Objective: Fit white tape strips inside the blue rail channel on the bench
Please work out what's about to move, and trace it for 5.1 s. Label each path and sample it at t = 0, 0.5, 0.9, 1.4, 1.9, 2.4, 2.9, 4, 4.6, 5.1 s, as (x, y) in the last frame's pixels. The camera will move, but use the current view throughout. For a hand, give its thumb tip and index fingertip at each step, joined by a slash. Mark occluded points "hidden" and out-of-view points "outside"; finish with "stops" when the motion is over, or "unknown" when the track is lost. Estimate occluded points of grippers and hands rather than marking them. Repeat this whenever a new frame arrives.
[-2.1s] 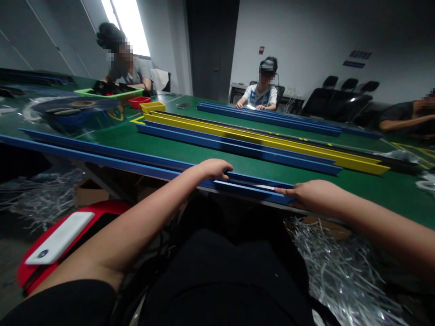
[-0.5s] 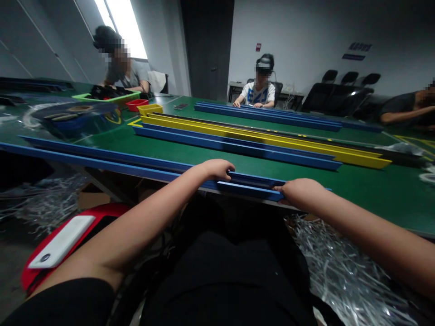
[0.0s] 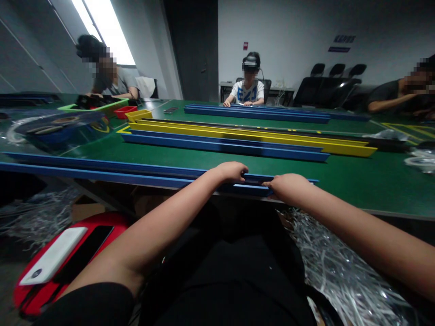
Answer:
left hand: (243, 181)/(246, 177) (244, 181)/(242, 179) (242, 180)/(240, 179) (234, 179)/(236, 177) (234, 180)/(235, 177) (233, 179)/(235, 177) (234, 180)/(236, 176) (259, 182)/(260, 179) stops
right hand: (270, 195)/(265, 188) (271, 196)/(264, 185) (288, 191)/(272, 185) (306, 192)/(289, 183) (303, 196)/(290, 184) (297, 199)/(287, 187) (296, 198)/(288, 188) (297, 196)/(288, 184) (315, 191)/(312, 186) (310, 188)/(309, 182)

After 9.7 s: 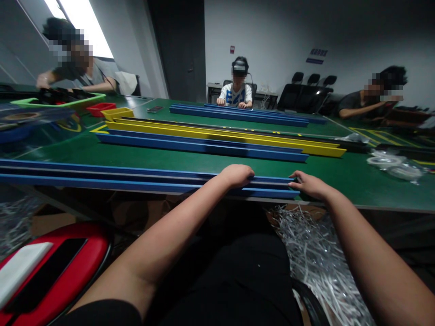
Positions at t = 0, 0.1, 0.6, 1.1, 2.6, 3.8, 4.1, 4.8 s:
right hand: (289, 184)/(291, 179) (289, 184)/(291, 179) (290, 184)/(291, 179) (291, 179)/(292, 179) (288, 184)/(287, 182) (288, 186)/(286, 184) (285, 186)/(286, 184) (274, 184)/(278, 180)

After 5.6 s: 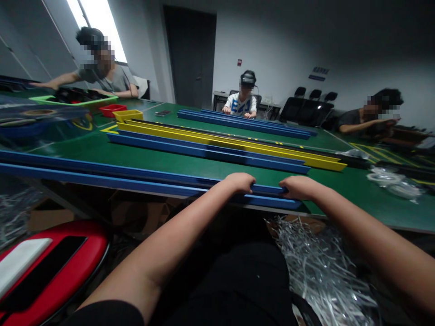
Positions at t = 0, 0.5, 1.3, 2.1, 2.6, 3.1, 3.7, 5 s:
long blue channel rail: (160, 182) (159, 181) (159, 182) (156, 180) (149, 181) (153, 181) (152, 181) (162, 183)
white tape roll: (301, 189) (301, 189) (301, 189) (301, 189) (301, 189) (300, 189) (305, 176) (306, 179)
left hand: (251, 192)/(252, 189) (251, 192)/(253, 187) (252, 192)/(252, 188) (211, 185)/(214, 180) (198, 185)/(194, 177) (197, 179)/(192, 179) (196, 178)/(192, 179) (196, 198)/(191, 177)
right hand: (283, 195)/(286, 193) (292, 198)/(292, 196) (265, 192)/(265, 190) (248, 191)/(252, 188) (226, 189)/(231, 185) (294, 188)/(296, 190) (305, 180)/(308, 182) (254, 204)/(254, 185)

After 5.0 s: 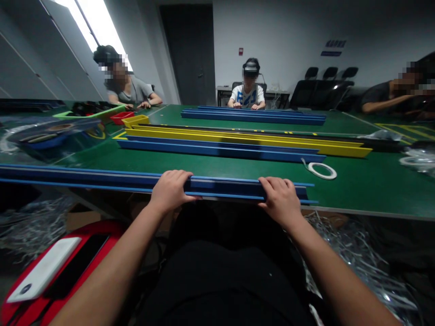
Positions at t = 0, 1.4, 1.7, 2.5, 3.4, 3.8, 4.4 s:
long blue channel rail: (164, 184) (169, 191) (166, 191) (156, 186) (177, 183) (212, 186) (254, 193)
left hand: (200, 197)/(194, 176) (192, 203)/(188, 185) (193, 204)/(189, 185) (192, 200)/(192, 178) (160, 190)/(159, 172) (192, 192)/(186, 174) (220, 190)/(220, 181)
right hand: (260, 200)/(259, 179) (262, 207)/(263, 190) (263, 206)/(262, 190) (261, 200)/(260, 183) (268, 196)/(273, 178) (245, 194)/(256, 182) (209, 190)/(222, 180)

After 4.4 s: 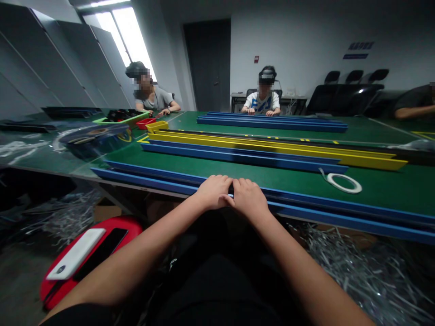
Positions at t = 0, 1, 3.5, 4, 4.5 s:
long blue channel rail: (266, 202) (275, 202) (299, 188) (313, 166) (279, 76)
left hand: (232, 196)/(232, 187) (223, 194)/(217, 184) (259, 206)/(266, 189) (285, 211)/(272, 180) (285, 208)/(252, 174)

